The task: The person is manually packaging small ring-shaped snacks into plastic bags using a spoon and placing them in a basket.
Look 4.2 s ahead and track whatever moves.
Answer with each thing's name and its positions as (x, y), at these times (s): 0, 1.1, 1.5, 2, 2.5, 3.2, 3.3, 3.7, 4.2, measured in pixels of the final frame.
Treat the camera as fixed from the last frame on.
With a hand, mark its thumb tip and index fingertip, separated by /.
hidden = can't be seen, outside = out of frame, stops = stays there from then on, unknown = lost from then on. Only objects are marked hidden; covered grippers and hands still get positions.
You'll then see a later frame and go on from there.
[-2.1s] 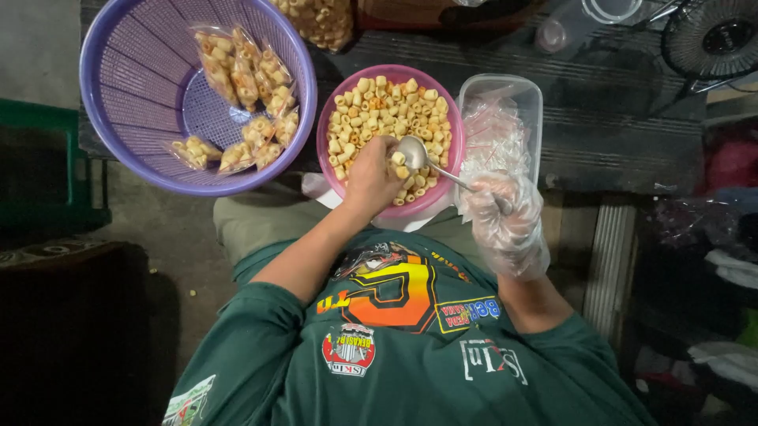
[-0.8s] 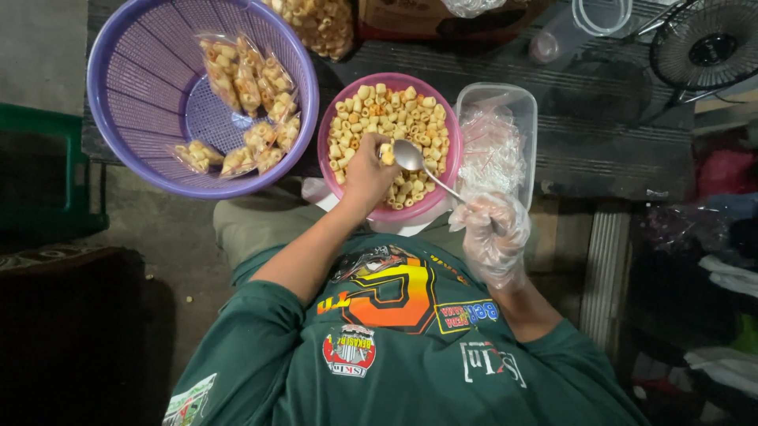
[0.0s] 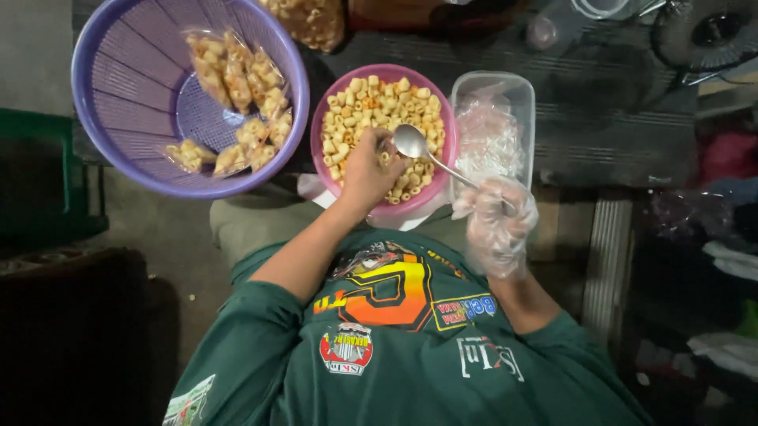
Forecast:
metal spoon: (436, 162) (372, 185) (412, 158) (384, 151) (406, 145) (409, 168) (411, 167) (434, 153) (412, 160)
small clear bag of snacks: (386, 157) (319, 147) (310, 149) (307, 150) (341, 159) (376, 158) (378, 158) (356, 158) (348, 154)
left hand: (407, 165)/(389, 135) (343, 140)/(327, 127) (330, 138)/(316, 126) (327, 139)/(312, 125) (358, 154)/(342, 145) (391, 159)/(379, 136) (393, 162)/(380, 138) (355, 136)/(357, 127) (368, 153)/(356, 137)
right hand: (473, 186)/(472, 193) (403, 194)/(397, 203) (448, 171)/(435, 164) (427, 147)/(412, 153) (476, 143)/(464, 149) (456, 191)/(455, 192) (456, 184)/(450, 190) (467, 170)/(459, 178) (440, 153)/(435, 159)

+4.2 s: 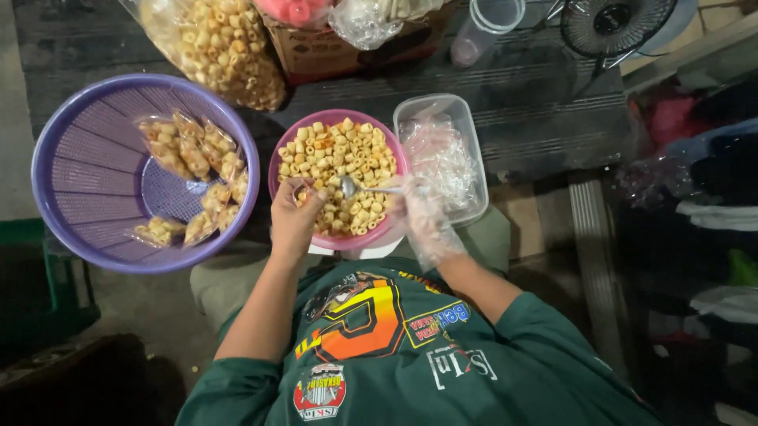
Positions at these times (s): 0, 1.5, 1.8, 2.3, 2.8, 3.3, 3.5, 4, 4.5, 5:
metal spoon: (370, 189) (389, 184) (389, 183) (370, 197) (379, 179) (372, 183) (362, 186) stops
small clear bag of snacks: (304, 198) (347, 179) (343, 180) (345, 188) (340, 187) (331, 200) (331, 202) (379, 181) (384, 220) (399, 224)
left hand: (322, 193)/(309, 181) (369, 192)/(347, 172) (358, 188)/(340, 170) (362, 192)/(343, 169) (356, 192)/(343, 169) (326, 174)/(324, 153) (318, 170)/(316, 154) (375, 200)/(356, 165) (339, 210)/(326, 190) (107, 172)/(103, 171)
right hand: (394, 178)/(392, 184) (425, 193)/(434, 194) (422, 200)/(420, 217) (404, 219)/(410, 225) (421, 208)/(420, 216) (383, 217)/(378, 208) (372, 232)/(366, 219) (373, 210)/(372, 195) (379, 216)/(379, 212) (399, 214)/(391, 208)

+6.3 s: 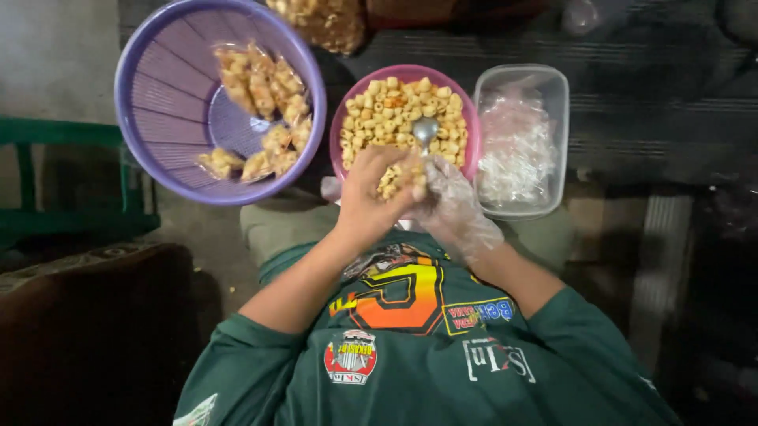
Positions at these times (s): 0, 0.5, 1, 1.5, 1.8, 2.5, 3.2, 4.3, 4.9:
metal spoon: (425, 143) (425, 143) (428, 161) (454, 144) (457, 168) (413, 181) (443, 169) (461, 172) (433, 175)
small clear bag of snacks: (400, 178) (404, 183) (342, 171) (343, 178) (342, 178) (339, 181) (368, 179) (373, 173) (334, 182)
left hand: (416, 188)/(407, 155) (415, 180)/(400, 143) (362, 167)/(345, 152) (359, 174)/(345, 155) (354, 173)/(342, 154) (353, 174)/(338, 155) (384, 186)/(366, 174) (353, 147)/(374, 134) (346, 178)/(339, 161)
right hand: (421, 167)/(413, 160) (423, 175)/(415, 162) (416, 200)/(417, 202) (445, 182)/(438, 182) (447, 193)/(439, 198) (425, 189)/(415, 196) (475, 172)/(484, 167) (484, 185)/(475, 182) (452, 173)/(444, 172)

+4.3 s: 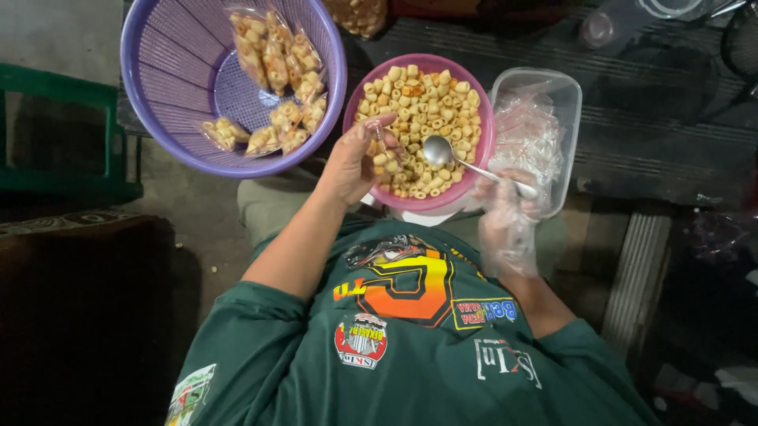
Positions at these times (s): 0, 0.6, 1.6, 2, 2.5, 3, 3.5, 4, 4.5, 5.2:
metal spoon: (468, 166) (436, 167) (447, 174) (453, 172) (448, 181) (466, 179) (465, 179) (471, 178) (468, 180) (440, 165)
small clear bag of snacks: (384, 157) (343, 162) (394, 168) (407, 160) (409, 165) (388, 166) (276, 95) (279, 79) (285, 88) (290, 89)
left hand: (369, 127)/(388, 117) (357, 159)/(350, 141) (410, 178)/(390, 148) (424, 172)/(407, 141) (424, 174)/(412, 141) (390, 156)/(400, 152) (288, 76)/(273, 89) (254, 91)/(264, 65) (284, 103)/(279, 93) (319, 97)/(312, 88)
right hand: (497, 178)/(488, 175) (465, 165)/(456, 163) (479, 184)/(481, 189) (481, 207)/(473, 208) (481, 207)/(463, 214) (497, 190)/(490, 195) (507, 192)/(508, 190) (509, 194)/(509, 189) (503, 194)/(501, 193) (464, 199)/(470, 181)

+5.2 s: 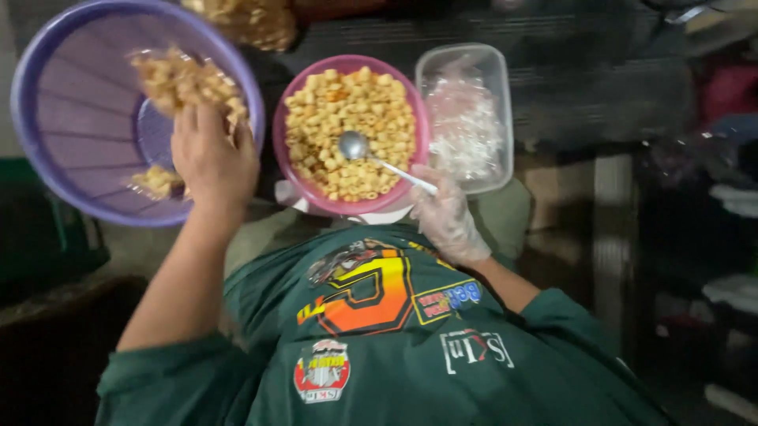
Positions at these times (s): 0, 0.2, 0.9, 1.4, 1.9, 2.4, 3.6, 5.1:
small empty clear plastic bag: hidden hidden hidden (464, 152) (406, 190) (380, 186) (373, 196) (382, 207)
left hand: (239, 126)/(228, 119) (311, 156)/(305, 141) (390, 175)/(389, 165) (395, 189)/(392, 174) (401, 195)/(397, 181) (375, 183)/(376, 181) (372, 197)/(370, 200) (378, 201)/(374, 195)
right hand: (414, 191)/(416, 171) (415, 186)/(419, 169) (463, 133)/(468, 139) (468, 144)/(469, 142) (403, 175)/(402, 178) (376, 186)/(374, 177) (379, 177)/(379, 161) (377, 190)/(379, 195)

